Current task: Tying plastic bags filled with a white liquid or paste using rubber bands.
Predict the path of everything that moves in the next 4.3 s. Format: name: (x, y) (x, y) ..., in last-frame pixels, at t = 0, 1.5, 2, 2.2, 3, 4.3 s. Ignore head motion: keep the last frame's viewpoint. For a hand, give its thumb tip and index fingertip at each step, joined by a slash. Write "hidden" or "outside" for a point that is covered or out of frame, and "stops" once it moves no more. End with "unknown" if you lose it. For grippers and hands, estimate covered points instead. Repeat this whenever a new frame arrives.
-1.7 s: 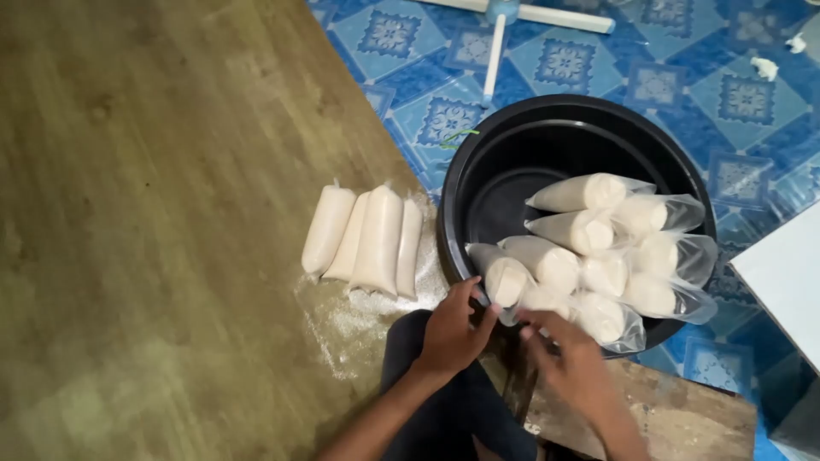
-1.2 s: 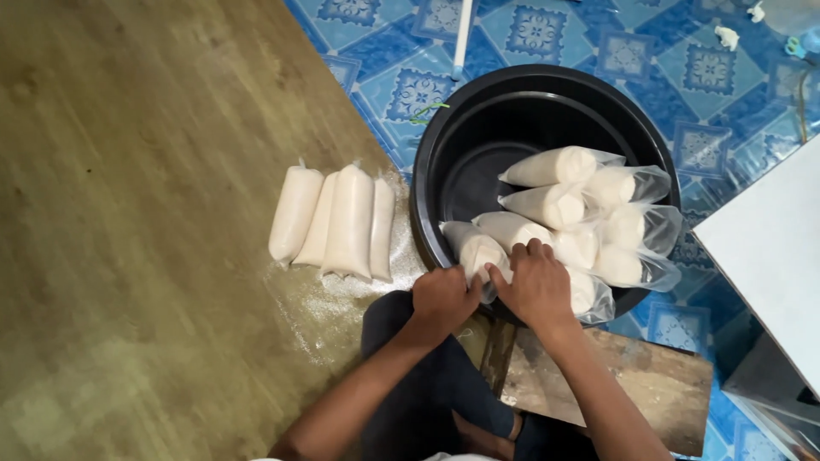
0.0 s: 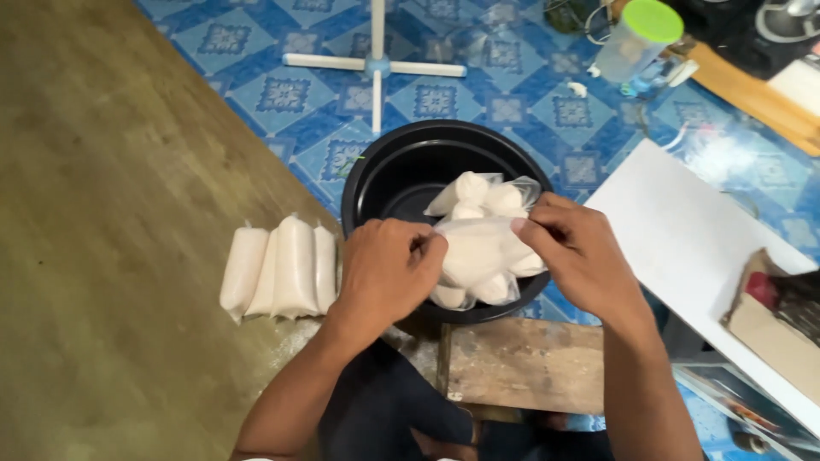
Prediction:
clear plastic bag of white filling: (477, 250) (566, 350) (581, 349) (579, 345) (571, 342) (581, 343)
left hand: (434, 236)/(419, 275) (544, 351)/(525, 375) (601, 418)/(580, 299) (579, 379)/(585, 316) (570, 332)/(566, 322) (563, 337)/(560, 332)
right hand: (514, 223)/(543, 260) (594, 361)/(598, 336) (607, 362)/(612, 334) (616, 362)/(616, 333) (575, 352)/(584, 335) (612, 366)/(616, 338)

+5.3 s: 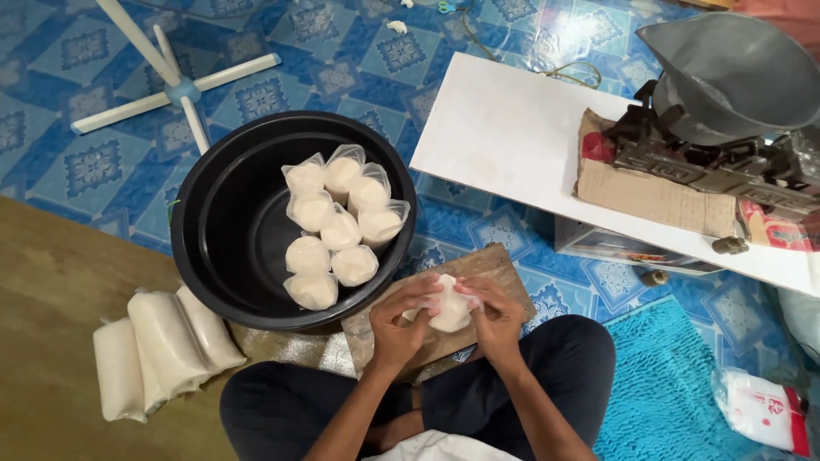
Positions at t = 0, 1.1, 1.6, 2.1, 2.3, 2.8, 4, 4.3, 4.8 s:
left hand: (447, 309)/(441, 305) (422, 285)/(427, 289) (419, 294)/(421, 297) (421, 289)/(426, 291) (418, 287)/(423, 288) (422, 294)/(424, 290) (450, 342)/(426, 256) (444, 294)/(446, 298) (447, 295)/(444, 289)
right hand: (466, 299)/(461, 292) (467, 291)/(477, 287) (465, 297)/(480, 291) (462, 288)/(477, 282) (465, 292)/(478, 287) (470, 295)/(486, 288) (465, 296)/(480, 291) (463, 328)/(471, 246) (460, 297)/(459, 291)

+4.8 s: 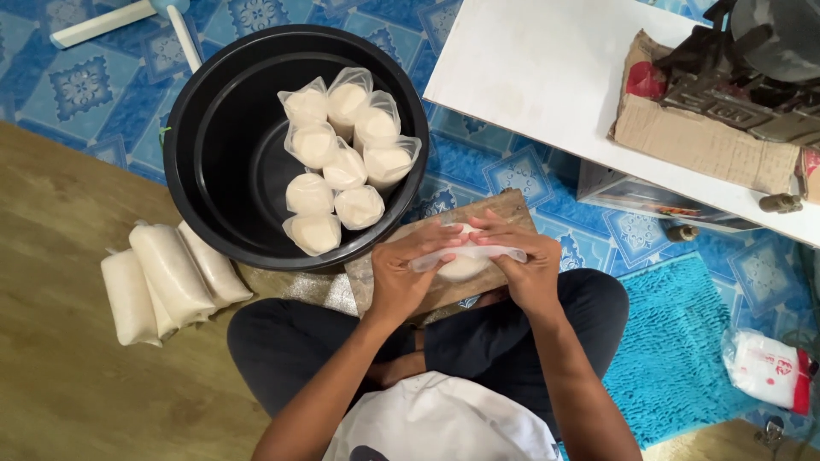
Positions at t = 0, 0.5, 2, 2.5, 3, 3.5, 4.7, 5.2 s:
left hand: (463, 248)/(461, 240) (459, 247)/(456, 240) (481, 271)/(472, 234) (483, 274)/(476, 240) (481, 271)/(476, 246) (481, 271)/(474, 247) (492, 279)/(448, 229) (479, 309)/(452, 215)
right hand: (478, 250)/(477, 243) (480, 240)/(474, 241) (499, 276)/(491, 239) (508, 261)/(504, 271) (504, 238)/(511, 258) (498, 237)/(515, 254) (481, 246)/(489, 220) (494, 260)/(493, 262)

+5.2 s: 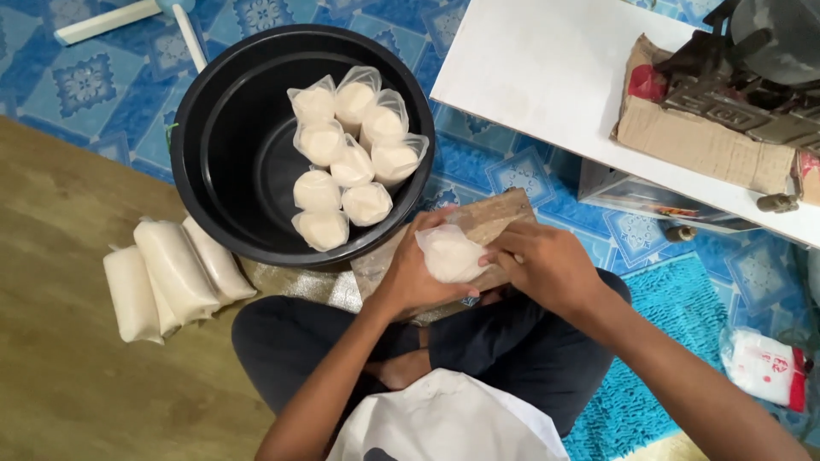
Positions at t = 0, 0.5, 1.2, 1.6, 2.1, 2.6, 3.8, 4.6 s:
left hand: (482, 303)/(455, 209) (493, 276)/(470, 240) (490, 282)/(463, 225) (492, 280)/(474, 216) (489, 274)/(479, 251) (489, 273)/(481, 252) (460, 248)/(458, 245) (481, 271)/(466, 228)
right hand: (496, 254)/(495, 256) (506, 270)/(501, 227) (483, 275)/(486, 235) (492, 271)/(498, 260) (500, 248)/(515, 260) (505, 240)/(523, 260) (489, 246)/(489, 241) (488, 295)/(473, 219)

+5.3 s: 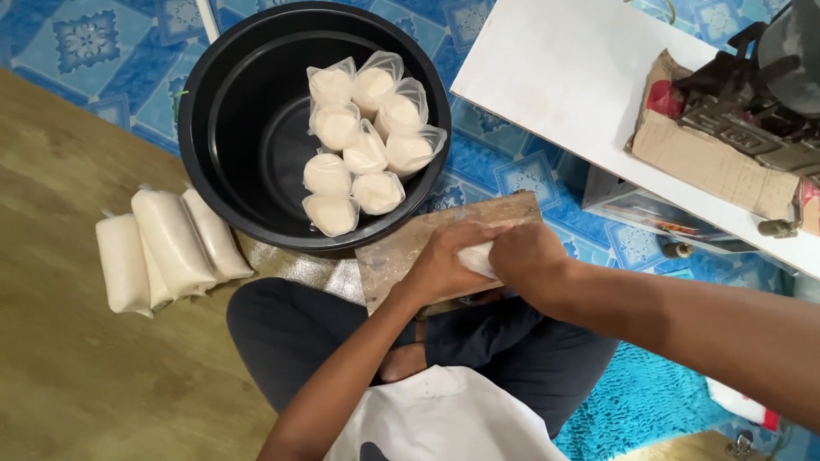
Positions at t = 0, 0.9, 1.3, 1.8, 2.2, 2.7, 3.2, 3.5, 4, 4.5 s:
clear plastic bag of white filling: (478, 259) (484, 262) (494, 269) (496, 264) (484, 242) (478, 250) (481, 244) (482, 243) (468, 245) (474, 250)
left hand: (510, 280)/(508, 234) (508, 273)/(503, 245) (496, 314)/(492, 228) (517, 281)/(484, 230) (517, 264)/(473, 212) (477, 236)/(467, 230) (484, 302)/(489, 201) (495, 279)/(486, 227) (494, 279)/(486, 227) (500, 273)/(497, 234)
right hand: (510, 253)/(511, 258) (518, 245)/(528, 264) (515, 232)/(518, 236) (485, 224)/(483, 230) (501, 260)/(513, 216) (534, 242)/(542, 241) (530, 234)/(534, 238) (526, 269)/(537, 213) (495, 274)/(505, 248) (511, 241)/(515, 257)

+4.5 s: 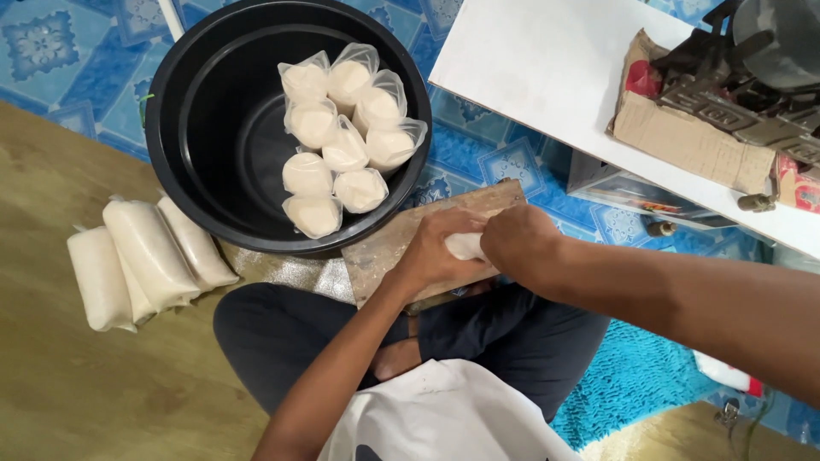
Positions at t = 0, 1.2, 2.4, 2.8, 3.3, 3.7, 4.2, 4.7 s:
clear plastic bag of white filling: (466, 246) (477, 249) (466, 253) (460, 258) (453, 252) (447, 249) (458, 261) (463, 267)
left hand: (494, 268)/(489, 229) (485, 245)/(482, 240) (437, 244)/(438, 239) (472, 290)/(449, 231) (440, 249)/(417, 235) (433, 238)/(419, 234) (449, 247)/(441, 248) (455, 274)/(432, 272)
right hand: (502, 235)/(507, 251) (490, 251)/(519, 242) (525, 238)/(526, 237) (530, 242)/(521, 237) (521, 244)/(518, 242) (468, 275)/(495, 249) (482, 258)/(501, 264) (483, 262)/(502, 286)

